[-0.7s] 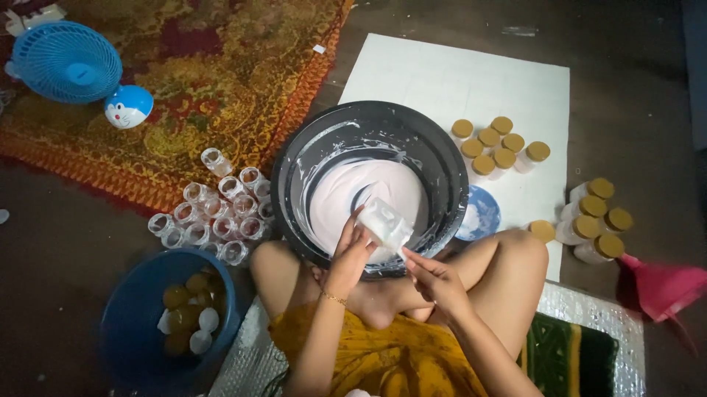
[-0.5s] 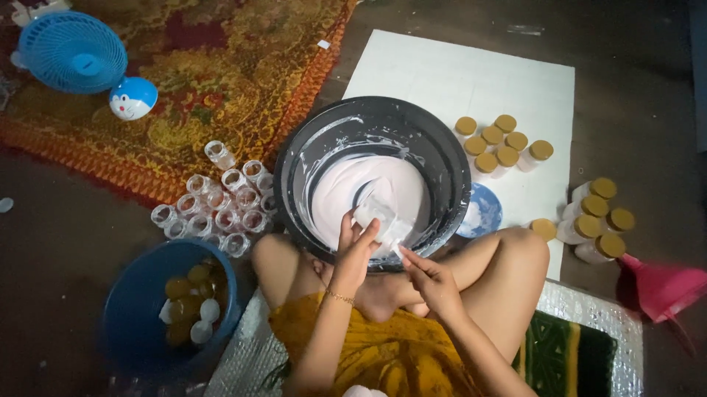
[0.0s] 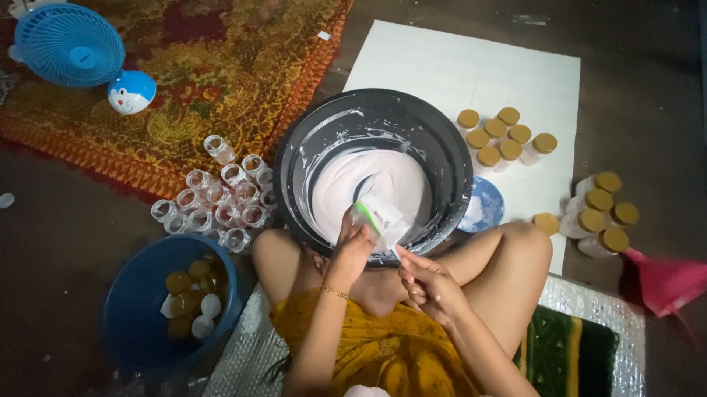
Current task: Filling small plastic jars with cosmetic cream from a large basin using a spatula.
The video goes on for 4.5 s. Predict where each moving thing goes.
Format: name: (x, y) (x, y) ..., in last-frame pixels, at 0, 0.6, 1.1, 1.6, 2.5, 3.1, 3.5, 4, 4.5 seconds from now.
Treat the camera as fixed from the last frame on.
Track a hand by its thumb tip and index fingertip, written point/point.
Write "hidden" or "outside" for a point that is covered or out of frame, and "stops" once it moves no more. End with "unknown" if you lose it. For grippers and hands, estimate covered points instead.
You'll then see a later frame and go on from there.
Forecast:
clear plastic jar: (381, 218) (376, 224) (334, 210) (332, 212) (327, 210) (323, 203) (326, 209) stops
small green-tipped spatula: (391, 247) (394, 247) (406, 236) (406, 234) (408, 227) (388, 224) (403, 238) (407, 230) (422, 219)
left hand: (366, 224)/(358, 203) (370, 229)/(360, 204) (320, 216)/(322, 205) (321, 217)/(317, 214) (310, 211)/(313, 201) (309, 202)/(311, 197) (310, 211)/(314, 203) (307, 211)/(313, 201) (307, 216)/(313, 203)
right hand: (407, 260)/(398, 243) (412, 261)/(401, 246) (422, 262)/(416, 244) (439, 268)/(420, 245) (430, 224)/(428, 228) (414, 233)/(407, 232) (433, 252)/(426, 250) (430, 217)/(423, 223) (445, 198)/(432, 207)

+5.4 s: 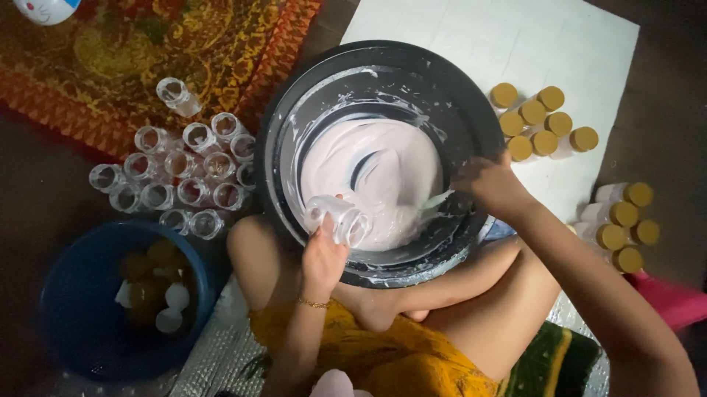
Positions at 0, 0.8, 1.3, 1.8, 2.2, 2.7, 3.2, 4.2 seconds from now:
clear plastic jar: (338, 221) (339, 216) (362, 218) (393, 219) (424, 227) (418, 228) (414, 228) (347, 196)
small green-tipped spatula: (440, 198) (451, 191) (419, 230) (413, 246) (440, 254) (422, 266) (429, 265) (422, 234)
left hand: (316, 223)/(324, 204) (322, 212)/(322, 216) (354, 226)/(339, 200) (381, 233)/(372, 192) (402, 239)/(397, 202) (409, 243)/(394, 203) (399, 241)/(394, 210) (334, 199)/(326, 206)
right hand: (473, 192)/(460, 193) (493, 196)/(477, 195) (455, 256)/(434, 235) (436, 277)/(423, 254) (454, 280)/(444, 256) (440, 287)/(425, 267) (446, 286)/(433, 266) (443, 270)/(433, 241)

